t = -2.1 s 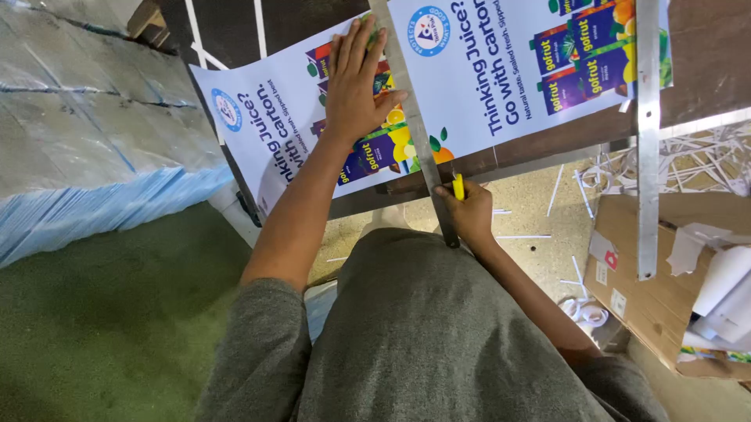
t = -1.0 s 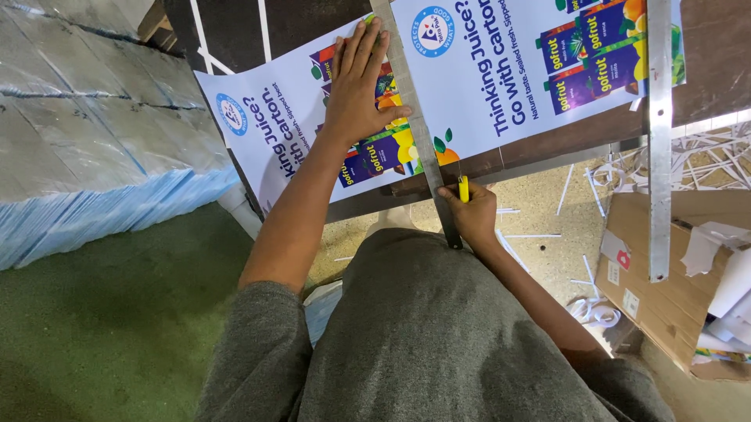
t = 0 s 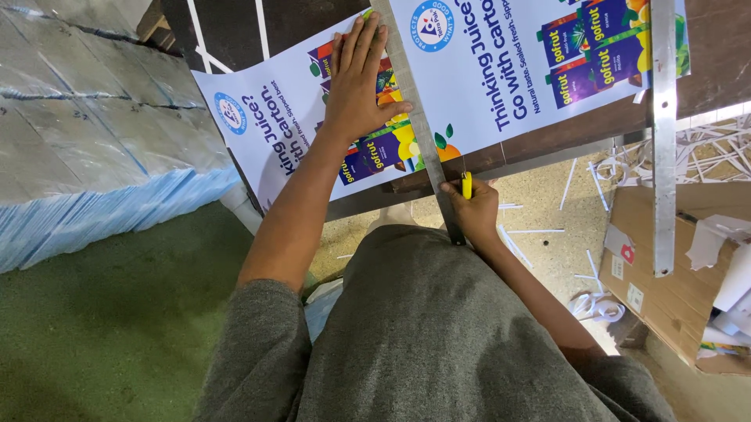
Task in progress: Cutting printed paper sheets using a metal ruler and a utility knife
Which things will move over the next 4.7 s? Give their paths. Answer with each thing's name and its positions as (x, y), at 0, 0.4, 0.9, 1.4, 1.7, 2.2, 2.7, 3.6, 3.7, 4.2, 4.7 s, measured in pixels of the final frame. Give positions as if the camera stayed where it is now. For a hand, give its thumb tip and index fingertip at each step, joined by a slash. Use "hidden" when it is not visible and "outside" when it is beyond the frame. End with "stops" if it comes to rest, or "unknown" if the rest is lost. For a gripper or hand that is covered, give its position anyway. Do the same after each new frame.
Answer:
yellow utility knife: (467, 185) (467, 184) (476, 183) (424, 20) (406, 7) (404, 16) (415, 67) (464, 196) (451, 194) (522, 206) (714, 107)
short steel ruler: (420, 117) (420, 115) (417, 113) (389, 99) (366, 83) (335, 92) (357, 88) (338, 122) (334, 111) (430, 75) outside
printed juice poster sheet: (401, 103) (401, 103) (401, 103) (401, 103) (401, 103) (401, 103) (401, 103) (401, 103) (401, 103) (272, 149) (434, 61)
left hand: (419, 102)/(385, 27) (419, 102)/(386, 27) (416, 102)/(385, 24) (421, 127)/(383, 18) (421, 125)/(388, 19) (395, 74)/(377, 23) (422, 126)/(386, 17) (411, 127)/(379, 52) (373, 122)/(330, 78) (223, 179)/(217, 179) (363, 108)/(355, 89)
right hand: (442, 186)/(447, 189) (443, 186)/(448, 189) (457, 190)/(462, 194) (435, 40)/(428, 1) (420, 35)/outside (416, 38)/outside (429, 87)/(412, 48) (463, 217)/(471, 197) (441, 205)/(460, 197) (506, 214)/(518, 184) (699, 123)/(733, 108)

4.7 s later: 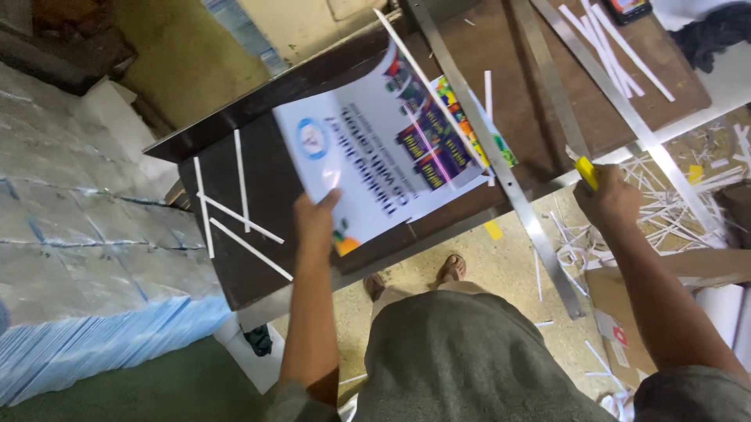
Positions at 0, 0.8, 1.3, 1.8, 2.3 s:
yellow utility knife: (587, 172) (533, 223) (572, 214) (644, 240) (590, 369)
short steel ruler: (552, 80) (569, 84) stops
long steel ruler: (493, 152) (486, 130) (509, 98) (560, 78) (560, 78)
printed juice poster sheet: (375, 147) (424, 147) (356, 174) (532, 184) (747, 282)
single juice poster: (483, 141) (483, 141) (591, 190) (714, 246) outside
left hand: (340, 192)/(334, 183) (367, 186)/(359, 179) (304, 213)/(298, 210) (457, 202)/(453, 190) (636, 252)/(639, 235)
right hand: (582, 183)/(600, 171) (529, 232)/(542, 221) (567, 224)/(581, 210) (631, 235)/(650, 239) (581, 359)/(574, 373)

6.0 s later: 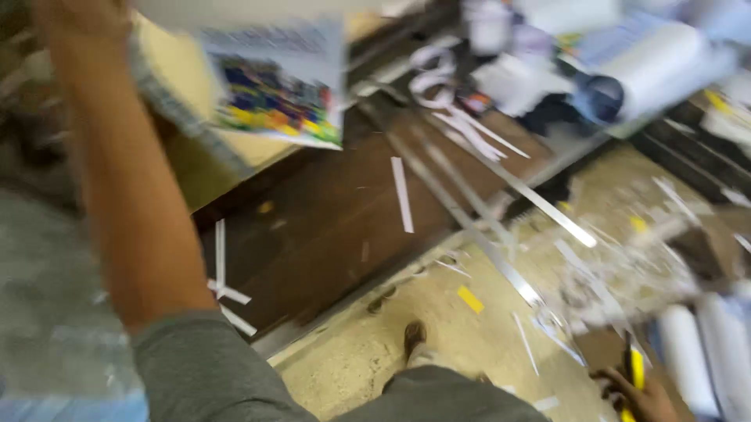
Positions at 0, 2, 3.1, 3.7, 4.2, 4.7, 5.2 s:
yellow utility knife: (635, 369) (496, 158) stops
long printed juice poster sheet: (276, 76) (302, 275) (291, 281) (291, 281) (289, 274) (231, 287) (212, 200)
black cloth: (549, 115) hidden (369, 207) (354, 213) (387, 140) (544, 109) (534, 115)
left hand: outside (363, 235)/(353, 220) (354, 242)/(331, 224) (363, 258)/(348, 230) (357, 260)/(355, 246) (207, 300)/(197, 307) (278, 83)/(278, 89)

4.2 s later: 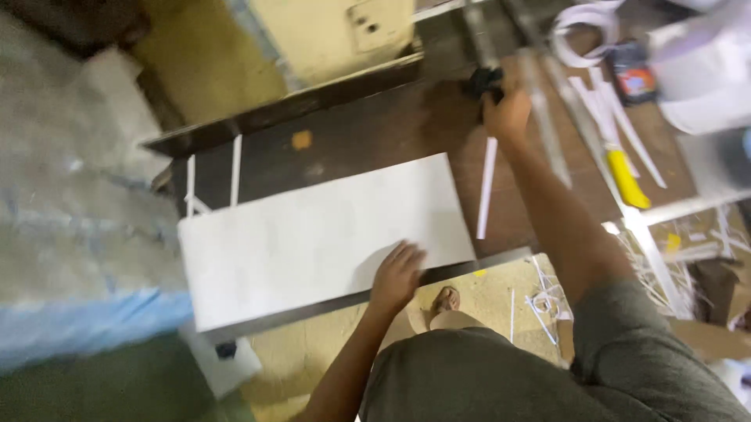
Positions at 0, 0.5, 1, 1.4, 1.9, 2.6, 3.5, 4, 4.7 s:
yellow utility knife: (625, 178) (625, 178) (625, 178) (625, 178) (625, 178) (625, 178) (625, 178) (621, 154) (422, 295)
short steel ruler: (552, 135) (552, 135) (552, 135) (552, 135) (554, 158) (592, 149) (352, 218) stops
long printed juice poster sheet: (326, 240) (262, 259) (270, 184) (370, 203) (363, 202) (364, 214) (355, 212) stops
black cloth: (485, 84) (730, 130) (707, 128) (707, 128) (707, 128) (707, 128) (707, 128) (707, 128) hidden
left hand: (423, 266)/(425, 247) (257, 347)/(240, 344) (432, 5)/(426, 18) (444, 126)/(436, 131) (440, 128)/(430, 100) (357, 237)/(337, 215) (345, 217)/(340, 192) (346, 219)/(337, 194) (362, 222)/(334, 177)
right hand: (489, 94)/(494, 83) (660, 142)/(740, 114) (506, 197)/(513, 204) (516, 213)/(521, 217) (547, 267)/(574, 252) (616, 260)/(626, 278) (411, 303)/(413, 292) (633, 165)/(638, 166) (405, 296)/(414, 300)

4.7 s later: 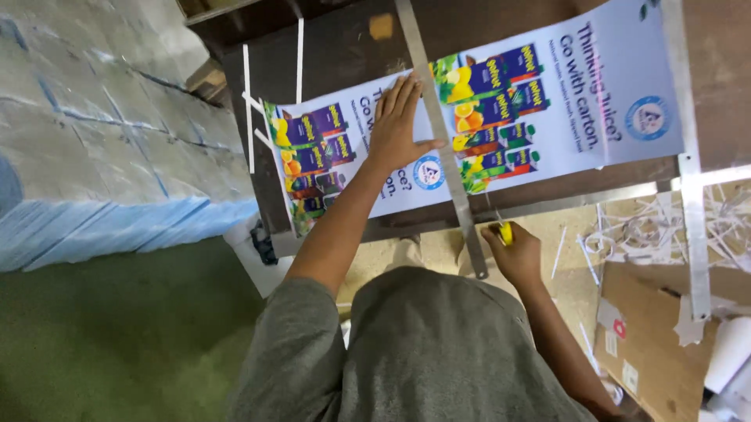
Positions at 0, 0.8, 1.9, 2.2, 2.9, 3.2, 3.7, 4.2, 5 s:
yellow utility knife: (506, 232) (474, 228) (475, 228) (474, 228) (475, 227) (493, 200) (442, 63) (435, 77) (450, 161)
short steel ruler: (441, 135) (441, 152) (441, 158) (441, 157) (440, 154) (438, 147) (436, 133) stops
left hand: (446, 143)/(420, 83) (440, 150)/(421, 83) (440, 150)/(420, 83) (440, 149)/(420, 83) (439, 149)/(420, 82) (439, 156)/(419, 81) (441, 164)/(422, 81) (443, 161)/(423, 80) (442, 155)/(421, 77)
right hand: (486, 231)/(494, 236) (456, 226)/(457, 225) (455, 227)/(456, 226) (454, 226)/(456, 227) (456, 227)/(457, 227) (478, 206)/(491, 191) (451, 82)/(442, 47) (437, 88)/(435, 61) (452, 176)/(450, 150)

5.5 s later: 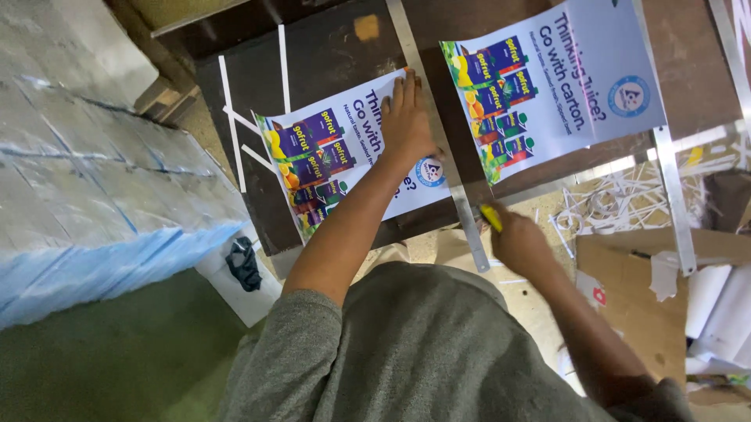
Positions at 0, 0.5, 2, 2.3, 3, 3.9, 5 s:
yellow utility knife: (490, 217) (658, 58) outside (733, 305) (460, 220) (595, 290) (556, 220)
short steel ruler: (440, 135) (446, 146) (446, 146) (446, 146) (432, 118) (624, 126) (529, 112)
long printed juice poster sheet: (352, 158) (352, 158) (352, 158) (352, 158) (351, 162) (424, 140) (443, 127)
single juice poster: (554, 88) (540, 86) outside outside hidden hidden hidden
left hand: (440, 161)/(416, 83) (442, 161)/(429, 103) unknown
right hand: (500, 229)/(491, 205) (629, 82)/(665, 65) outside (719, 290)/(730, 286) (455, 226)/(473, 208) (577, 289)/(599, 269) (546, 225)/(558, 203)

